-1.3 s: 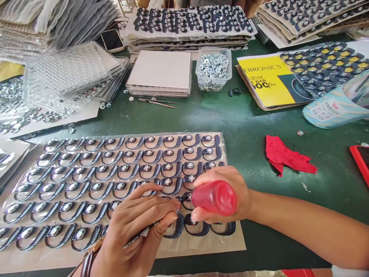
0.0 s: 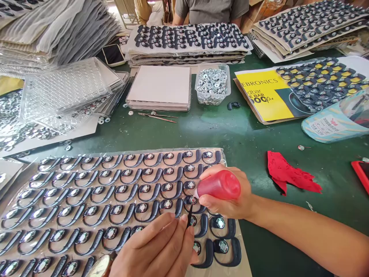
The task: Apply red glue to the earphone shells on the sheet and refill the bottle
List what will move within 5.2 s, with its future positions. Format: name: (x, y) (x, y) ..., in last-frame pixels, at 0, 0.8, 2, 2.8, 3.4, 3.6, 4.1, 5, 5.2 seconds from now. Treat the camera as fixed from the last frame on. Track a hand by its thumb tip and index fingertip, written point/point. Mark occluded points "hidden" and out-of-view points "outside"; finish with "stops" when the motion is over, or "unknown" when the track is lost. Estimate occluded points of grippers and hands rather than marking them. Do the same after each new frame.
red glue squeeze bottle: (219, 186) (220, 181) (221, 160) (212, 165) (212, 162) (214, 161) (214, 165) (212, 165) (210, 167)
black tweezers: (189, 218) (189, 215) (184, 204) (187, 199) (187, 196) (186, 195) (160, 206) (157, 188) (157, 188)
left hand: (188, 251)/(191, 237) (187, 254)/(194, 236) (177, 229)/(188, 216) (186, 226)/(193, 221) (183, 228)/(193, 218) (183, 222)/(193, 210) (171, 196)/(185, 197) (169, 185)/(174, 191) (169, 186)/(175, 191)
right hand: (198, 197)/(205, 190) (200, 189)/(208, 190) (201, 173)/(211, 175) (192, 173)/(200, 176) (195, 169)/(200, 175) (197, 167)/(202, 175) (195, 173)/(202, 178) (192, 177)/(201, 180) (191, 178)/(199, 179)

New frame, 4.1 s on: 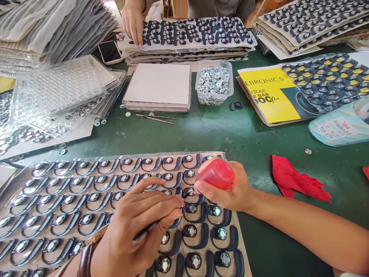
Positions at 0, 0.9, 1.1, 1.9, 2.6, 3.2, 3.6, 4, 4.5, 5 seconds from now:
red glue squeeze bottle: (216, 175) (214, 175) (212, 177) (212, 153) (211, 153) (210, 152) (214, 150) (213, 154) (216, 134) (206, 139)
black tweezers: (157, 222) (154, 199) (154, 200) (183, 186) (186, 187) (185, 186) (183, 184) (161, 203) (156, 203) (183, 168)
left hand: (169, 209)/(184, 211) (167, 196)/(173, 203) (168, 197)/(173, 203) (176, 217)/(188, 199) (179, 222)/(191, 206) (177, 221)/(191, 201) (171, 204)/(190, 195) (170, 193)/(185, 189) (166, 191)/(181, 182) (175, 194)/(188, 179)
right hand: (196, 184)/(203, 188) (193, 189)/(202, 191) (190, 189)/(200, 190) (192, 161)/(200, 164) (192, 161)/(199, 164) (191, 159)/(198, 162) (196, 154)/(202, 163) (193, 159)/(200, 165) (194, 145)/(205, 151) (188, 145)/(194, 148)

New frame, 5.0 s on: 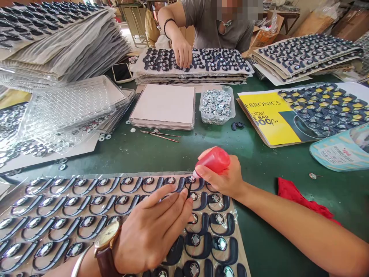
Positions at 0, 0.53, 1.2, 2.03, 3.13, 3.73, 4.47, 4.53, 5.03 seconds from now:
red glue squeeze bottle: (213, 162) (212, 160) (217, 157) (217, 158) outside outside outside outside outside
black tweezers: (189, 192) (190, 193) (189, 191) (178, 208) outside outside outside outside outside
left hand: (181, 223)/(193, 206) (185, 226)/(195, 207) (185, 219)/(196, 205) (176, 206)/(194, 202) outside outside outside outside outside
right hand: (195, 168)/(200, 170) (195, 164)/(200, 171) (199, 160)/(205, 169) (200, 161)/(205, 173) outside outside outside outside outside

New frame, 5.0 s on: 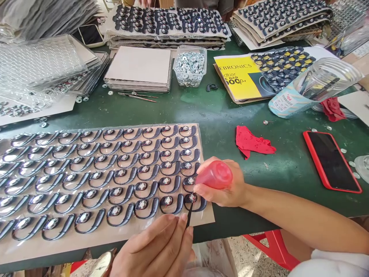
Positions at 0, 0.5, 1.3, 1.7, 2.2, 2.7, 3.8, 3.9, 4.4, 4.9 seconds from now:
red glue squeeze bottle: (214, 176) (218, 176) (221, 162) (212, 155) (210, 160) (210, 159) (213, 155) (214, 155) (214, 157) (212, 161)
black tweezers: (189, 216) (187, 214) (154, 232) (185, 194) (186, 191) (188, 190) (187, 187) (186, 188) (170, 203) (158, 197)
left hand: (185, 247)/(190, 233) (183, 242)/(192, 231) (171, 216)/(184, 214) (181, 222)/(189, 209) (185, 216)/(189, 209) (184, 214)/(188, 209) (184, 207)/(190, 204) (183, 206)/(190, 204) (172, 194)/(187, 193) (172, 187)/(183, 186)
right hand: (194, 187)/(204, 187) (198, 186)/(208, 189) (202, 180)/(206, 176) (195, 166)/(204, 167) (191, 170)/(199, 168) (190, 172)/(199, 167) (195, 162)/(203, 166) (196, 162)/(204, 168) (196, 164)/(207, 169) (193, 172)/(202, 170)

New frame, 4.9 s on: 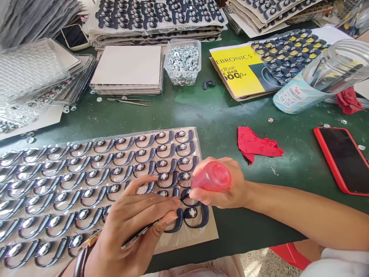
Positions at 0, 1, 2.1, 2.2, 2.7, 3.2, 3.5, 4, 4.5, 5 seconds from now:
red glue squeeze bottle: (211, 178) (210, 166) (201, 154) (201, 152) (201, 155) (205, 148) (202, 150) (206, 147) (203, 152) (211, 135)
black tweezers: (150, 227) (146, 215) (179, 189) (179, 189) (179, 187) (179, 187) (179, 186) (178, 184) (171, 188) (155, 200)
left hand: (167, 211)/(179, 210) (162, 205)/(176, 204) (170, 215)/(181, 207) (169, 216)/(181, 207) (172, 219)/(180, 208) (171, 217)/(180, 206) (173, 215)/(179, 205) (173, 211)/(181, 202) (163, 199)/(179, 194) (159, 194)/(174, 189)
right hand: (190, 194)/(201, 188) (193, 184)/(200, 179) (182, 165)/(191, 166) (182, 162)/(191, 165) (182, 167)/(192, 165) (186, 157)/(194, 158) (183, 159)/(193, 161) (188, 156)/(198, 162) (184, 161)/(195, 164) (188, 147)/(199, 155)

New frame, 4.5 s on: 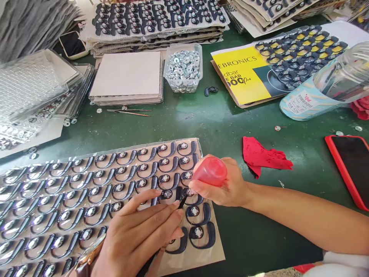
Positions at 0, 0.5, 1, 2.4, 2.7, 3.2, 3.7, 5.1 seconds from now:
red glue squeeze bottle: (209, 172) (217, 158) (209, 154) (207, 151) (207, 152) (209, 149) (209, 150) (206, 141)
black tweezers: (176, 214) (160, 231) (178, 194) (182, 189) (182, 189) (182, 187) (178, 186) hidden
left hand: (168, 228)/(185, 222) (163, 223)/(180, 217) (167, 229)/(181, 211) (178, 218)/(185, 211) (179, 218)/(185, 211) (174, 220)/(185, 206) (167, 209)/(183, 200) unknown
right hand: (189, 185)/(200, 185) (194, 175)/(205, 178) (189, 164)/(198, 165) (188, 158)/(195, 165) (188, 158)/(195, 166) (191, 155)/(197, 163) (190, 158)/(198, 165) (187, 148)/(200, 155)

